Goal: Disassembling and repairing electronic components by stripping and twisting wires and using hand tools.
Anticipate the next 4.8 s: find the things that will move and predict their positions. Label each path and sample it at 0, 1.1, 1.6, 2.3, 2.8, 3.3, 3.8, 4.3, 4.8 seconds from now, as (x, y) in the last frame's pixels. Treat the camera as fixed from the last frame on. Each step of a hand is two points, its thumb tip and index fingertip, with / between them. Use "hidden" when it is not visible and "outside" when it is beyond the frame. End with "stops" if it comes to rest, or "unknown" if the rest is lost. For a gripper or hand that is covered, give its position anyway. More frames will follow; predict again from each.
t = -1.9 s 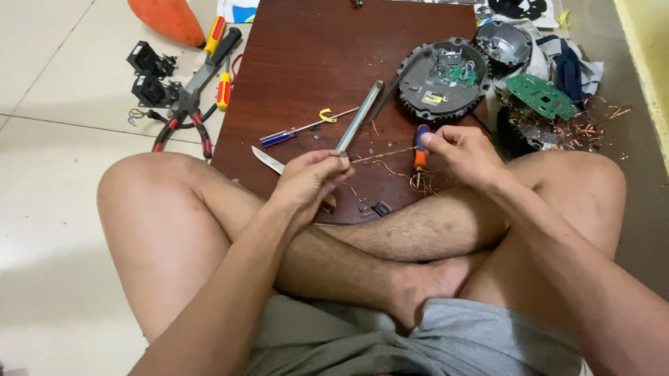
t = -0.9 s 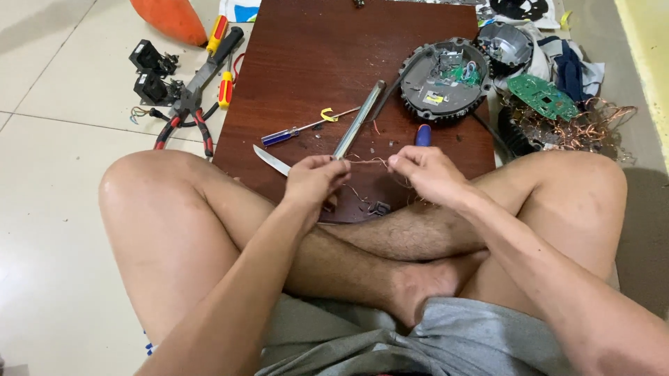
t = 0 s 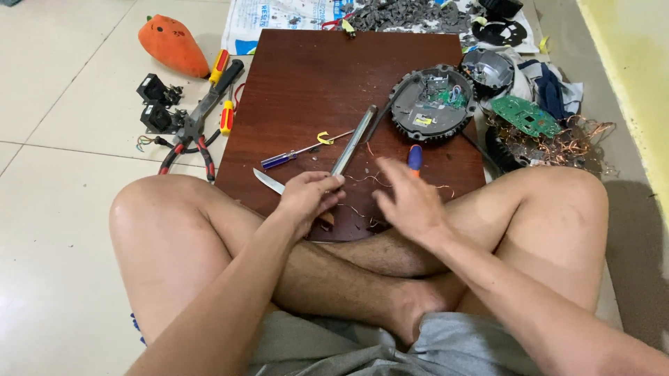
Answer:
small black coil bobbin: hidden (364, 189) (364, 198) (363, 199) (368, 199) (358, 195) (358, 198) (346, 177) (362, 195)
tangled copper wire: (374, 184) (387, 194) (395, 189) (375, 197) (376, 195) (381, 195) (381, 198) (378, 190) (393, 183)
left hand: (341, 178)/(327, 176) (364, 196)/(359, 183) (366, 202)/(361, 194) (362, 206)/(356, 192) (369, 209)/(362, 200) (362, 209)/(360, 185) (359, 213)/(361, 190) (353, 188)/(346, 169) (361, 206)/(363, 188)
right hand: (379, 194)/(377, 160) (387, 186)/(387, 198) (401, 172)/(403, 182) (373, 205)/(366, 194) (377, 195)/(384, 204) (376, 191)/(378, 200) (373, 207)/(371, 201) (376, 192)/(372, 193) (402, 166)/(401, 169)

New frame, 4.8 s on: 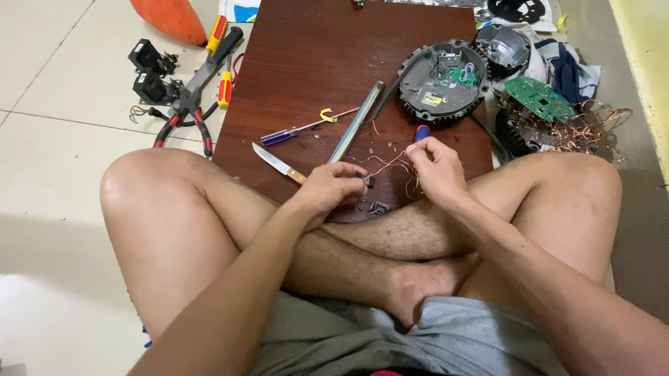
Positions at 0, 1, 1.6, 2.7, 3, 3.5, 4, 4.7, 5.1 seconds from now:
small black coil bobbin: (367, 181) (349, 169) (385, 162) (360, 177) (338, 153) (349, 167) (361, 182) (364, 190) (351, 176)
tangled copper wire: (399, 169) (400, 169) (404, 185) (403, 174) (382, 171) (392, 175) (398, 174) (377, 193) (381, 179)
left hand: (367, 192)/(368, 173) (345, 176)/(348, 160) (387, 170)/(383, 168) (356, 152)/(353, 173) (332, 153)/(336, 156) (394, 204)/(394, 170) (361, 174)/(359, 170) (364, 193)/(363, 179) (352, 181)/(350, 171)
right hand: (409, 151)/(407, 155) (418, 148)/(415, 153) (391, 159)/(395, 174) (361, 192)/(389, 222) (388, 171)/(402, 204) (401, 158)/(400, 196) (441, 140)/(428, 166) (369, 193)/(371, 186) (395, 174)/(400, 172)

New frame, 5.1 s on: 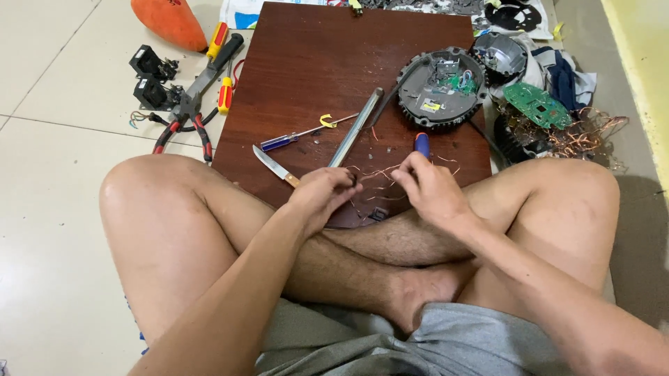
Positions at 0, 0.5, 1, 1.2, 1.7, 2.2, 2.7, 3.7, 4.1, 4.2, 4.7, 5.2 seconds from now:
small black coil bobbin: (352, 179) (337, 165) (317, 159) (322, 159) (318, 160) (327, 209) hidden hidden hidden hidden hidden (339, 201)
tangled copper wire: (383, 182) (377, 177) (375, 179) (376, 177) (380, 179) (395, 175) (388, 176) (379, 182) (382, 183) (371, 177) (392, 190) (392, 207)
left hand: (353, 184)/(351, 174) (335, 171)/(338, 167) (320, 162)/(319, 160) (319, 160)/(322, 150) (313, 159)/(307, 163) (332, 170)/(331, 173) (341, 186)/(338, 185) (363, 155)/(383, 169) (368, 137)/(364, 170) (353, 123)/(356, 155) (383, 178)/(385, 210) (398, 173)/(409, 190)
right hand: (396, 176)/(401, 175) (394, 175)/(398, 180) (386, 191)/(393, 189) (391, 183)/(398, 182) (398, 180)/(404, 183) (429, 150)/(437, 143) (396, 183)/(403, 191) (374, 177)/(377, 165) (377, 176)/(371, 179) (375, 182)/(374, 192) (401, 133)/(390, 144) (402, 131)/(411, 153)

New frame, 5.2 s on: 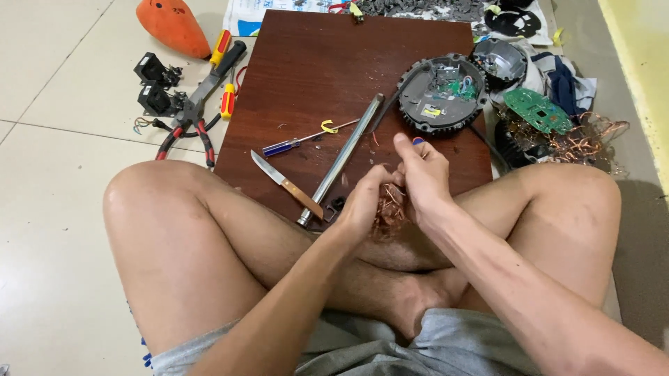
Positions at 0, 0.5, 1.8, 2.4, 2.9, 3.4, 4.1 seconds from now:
small black coil bobbin: (337, 205) (337, 205) hidden hidden hidden hidden (408, 182)
tangled copper wire: (389, 211) (382, 221) (553, 139) (566, 143) stops
dark square ferrite core piece: (378, 218) (378, 218) (378, 218) (378, 218) (371, 216) (399, 182) (401, 185)
left hand: (395, 177)/(407, 194) (395, 180)/(391, 202) (335, 190)/(333, 192) (328, 201)/(326, 191) (329, 209)/(332, 204) (361, 183)/(355, 180) (409, 157)/(400, 159)
right hand: (400, 135)/(409, 156) (385, 148)/(379, 165) (531, 124)/(578, 109) (420, 164)/(422, 155) (373, 217)/(367, 204) (398, 175)/(386, 168) (411, 159)/(401, 166)

